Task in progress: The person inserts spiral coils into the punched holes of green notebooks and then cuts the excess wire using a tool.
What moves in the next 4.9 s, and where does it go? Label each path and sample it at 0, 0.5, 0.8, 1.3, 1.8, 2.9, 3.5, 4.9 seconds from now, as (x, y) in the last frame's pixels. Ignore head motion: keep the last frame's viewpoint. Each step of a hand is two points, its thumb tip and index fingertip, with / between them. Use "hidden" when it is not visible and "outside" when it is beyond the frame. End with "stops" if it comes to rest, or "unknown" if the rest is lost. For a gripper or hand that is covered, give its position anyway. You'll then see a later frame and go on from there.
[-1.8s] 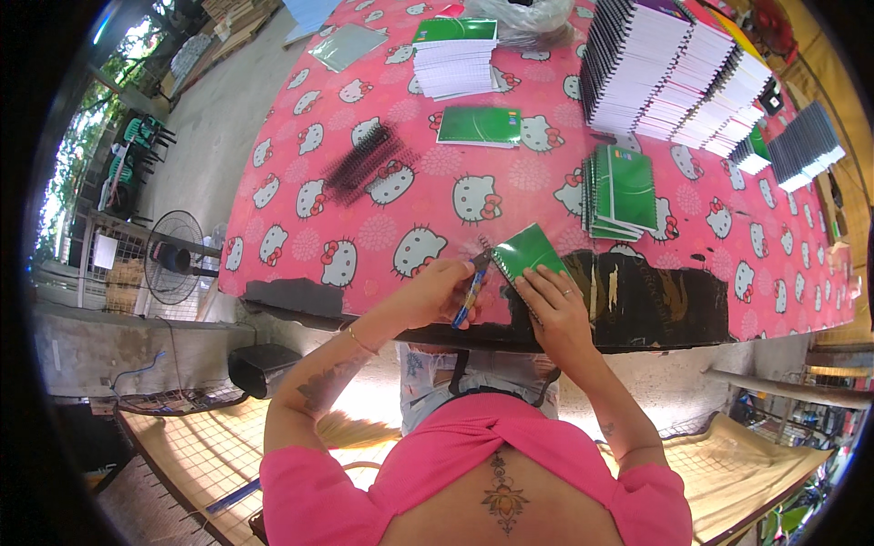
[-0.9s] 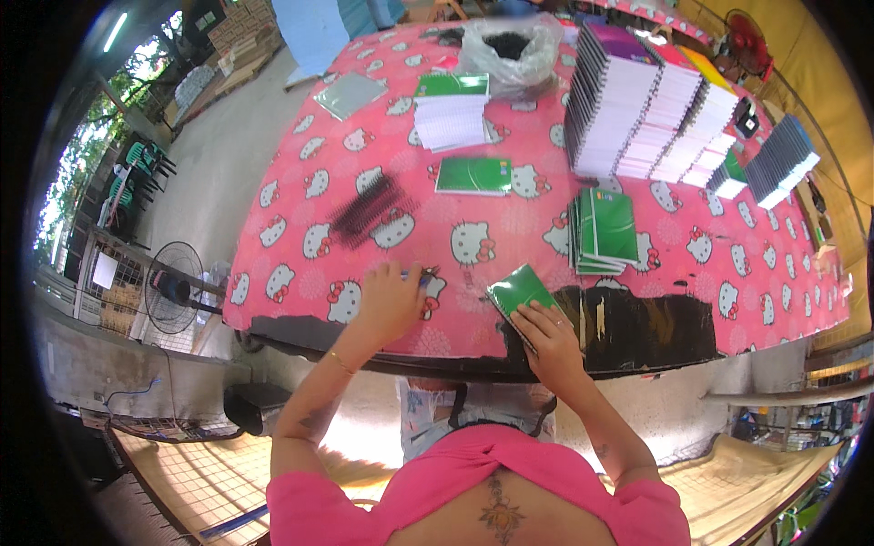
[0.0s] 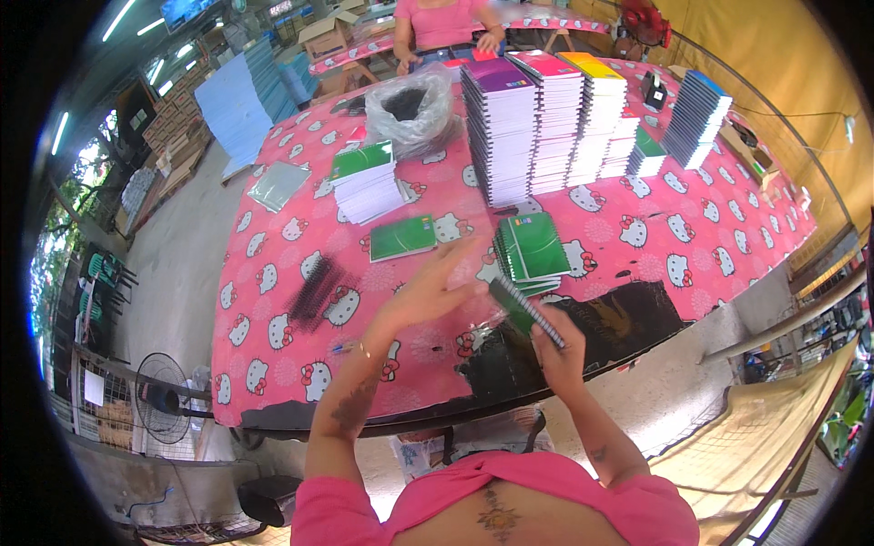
green notebook: (526, 311) (521, 238) stops
green notebook: (403, 238) (409, 232) (401, 239) (411, 235) (405, 239) (447, 332) (456, 337) (452, 338)
black spiral coil: hidden hidden hidden hidden hidden hidden (324, 287) (413, 334)
left hand: (467, 281)/(470, 235) (409, 259)/(406, 228) (404, 264)/(399, 231) (416, 260)/(408, 230) (408, 262)/(407, 244) (428, 334)/(429, 313) (339, 298)/(335, 292) (414, 341)/(413, 334)
right hand: (533, 328)/(535, 305) (520, 243)/(540, 210) (509, 376)/(496, 363) (500, 286)/(507, 271) (500, 284)/(506, 275) (451, 324)/(454, 304) (472, 338)/(472, 320) (476, 336)/(470, 326)

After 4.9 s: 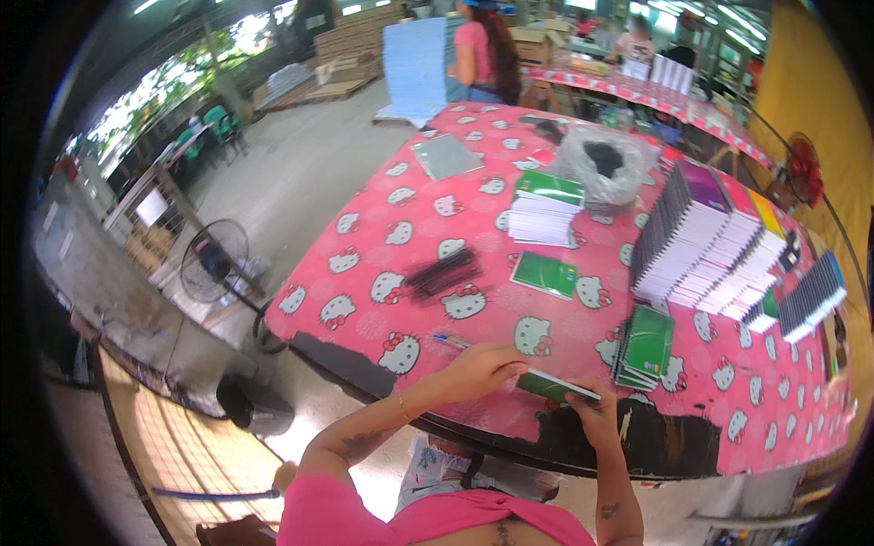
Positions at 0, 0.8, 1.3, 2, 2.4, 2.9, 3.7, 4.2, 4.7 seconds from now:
green notebook: (553, 388) (554, 403) (574, 396) (554, 399) (548, 383) (545, 388) (566, 401) (575, 402) (574, 395)
black spiral coil: (524, 366) (532, 380) (566, 362) (543, 379) (538, 361) (545, 372) (570, 388) stops
left hand: (523, 372)/(523, 365) (530, 396)/(539, 366) (553, 409)/(552, 356) (550, 412)/(548, 354) (549, 429)/(555, 375) (552, 430)/(560, 376) (559, 396)/(566, 382) (566, 399)/(570, 384) (559, 395)/(572, 378)
right hand: (567, 396)/(567, 384) (564, 412)/(566, 399) (576, 405)/(579, 393) (556, 402)/(557, 384) (552, 397)/(552, 380) (549, 396)/(551, 375) (575, 402)/(577, 385) (586, 402)/(588, 396) (586, 396)/(590, 385)

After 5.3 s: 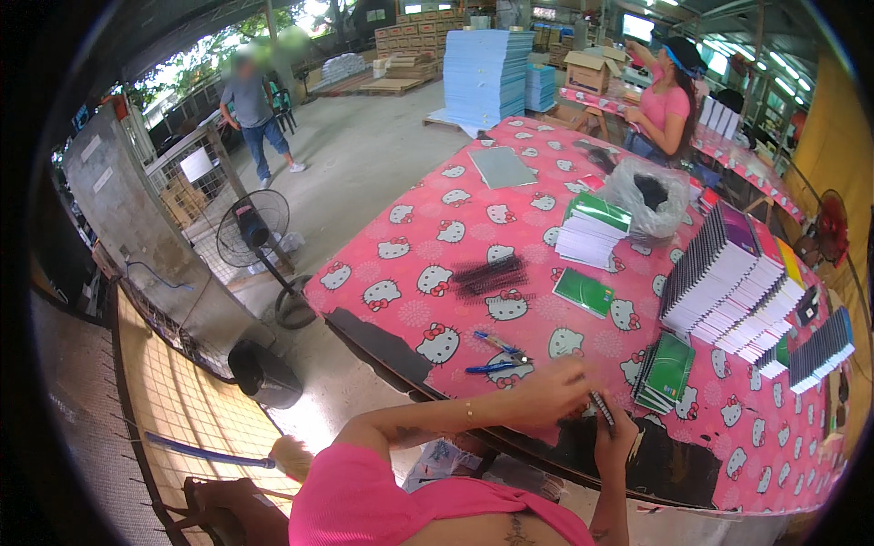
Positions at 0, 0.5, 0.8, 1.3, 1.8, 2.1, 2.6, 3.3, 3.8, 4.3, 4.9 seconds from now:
green notebook: (599, 411) (591, 395) stops
black spiral coil: (601, 405) (572, 398) stops
left hand: (580, 405)/(597, 384) (528, 375)/(528, 345) (526, 374)/(524, 344) (526, 375)/(524, 345) (530, 375)/(527, 347) (528, 372)/(523, 343) (514, 377)/(515, 344) stops

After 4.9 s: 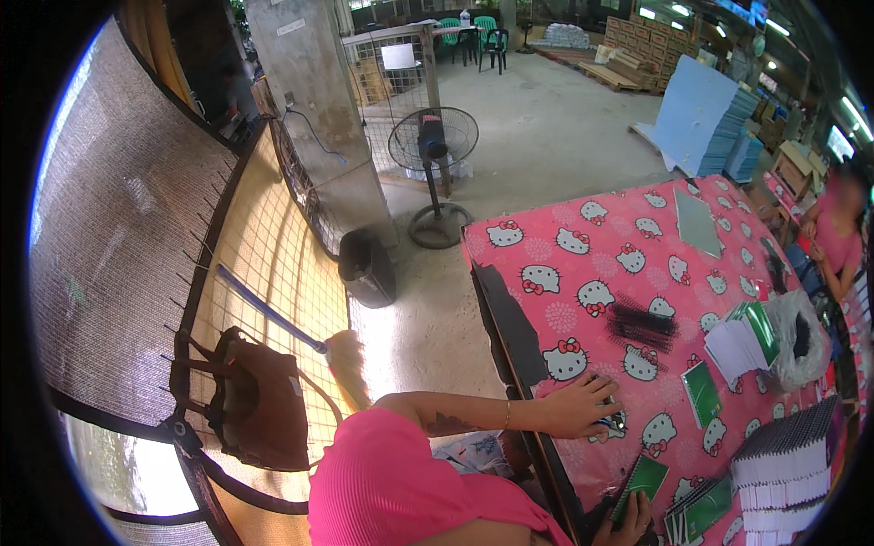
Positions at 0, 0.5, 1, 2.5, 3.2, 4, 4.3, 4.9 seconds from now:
blue-handled cutting pliers: (609, 422) (609, 422) (609, 422) (609, 422) (616, 415) (618, 473) (621, 478) (635, 449)
left hand: (603, 432)/(622, 405) (602, 434)/(621, 406) (604, 434)/(621, 405) (600, 433)/(619, 405) (609, 421)/(616, 412) (622, 454)/(604, 465) (622, 452)/(604, 466) (605, 444)/(613, 432)
right hand: (619, 507)/(636, 492) (618, 507)/(636, 492) (618, 507)/(637, 492) (605, 513)/(627, 493) (600, 522)/(622, 501) (584, 521)/(612, 501) stops

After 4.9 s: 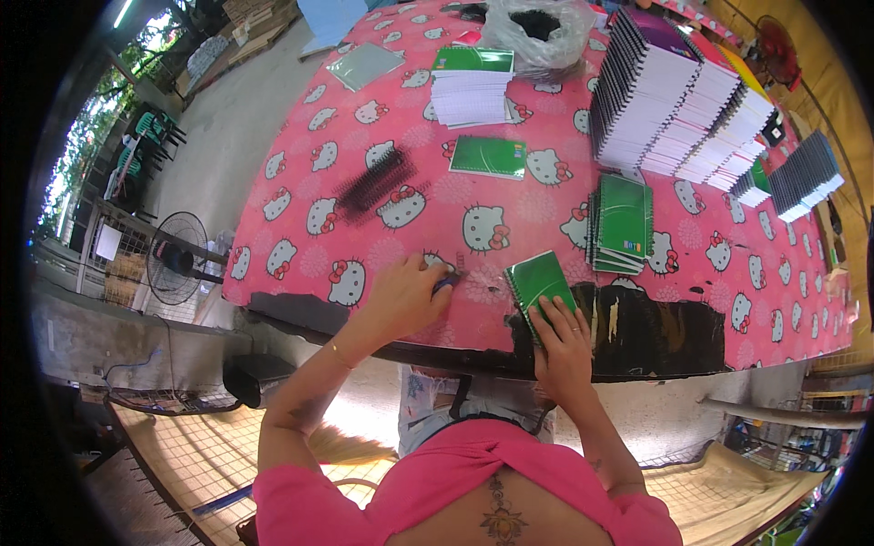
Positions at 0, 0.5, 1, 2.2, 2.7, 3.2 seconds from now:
blue-handled cutting pliers: (444, 281) (417, 290) stops
green notebook: (542, 291) (542, 291) (540, 291) (651, 155) (632, 212) (632, 212)
green notebook: (488, 157) (488, 157) (488, 157) (488, 157) (499, 164) (536, 327)
black spiral coil: (520, 303) (522, 303) (518, 302) (679, 165) (605, 209) (605, 209)
black spiral coil: hidden (385, 180) (430, 135) (429, 230) stops
left hand: (451, 292)/(448, 276) (431, 188)/(426, 174) (431, 141)/(429, 130) (631, 202)/(642, 177) (508, 171)/(507, 154) (524, 340)/(536, 302)
right hand: (542, 347)/(534, 309) (544, 346)/(534, 309) (541, 346)/(531, 309) (689, 260)/(707, 239) (634, 313)/(645, 292) (522, 378)/(525, 338)

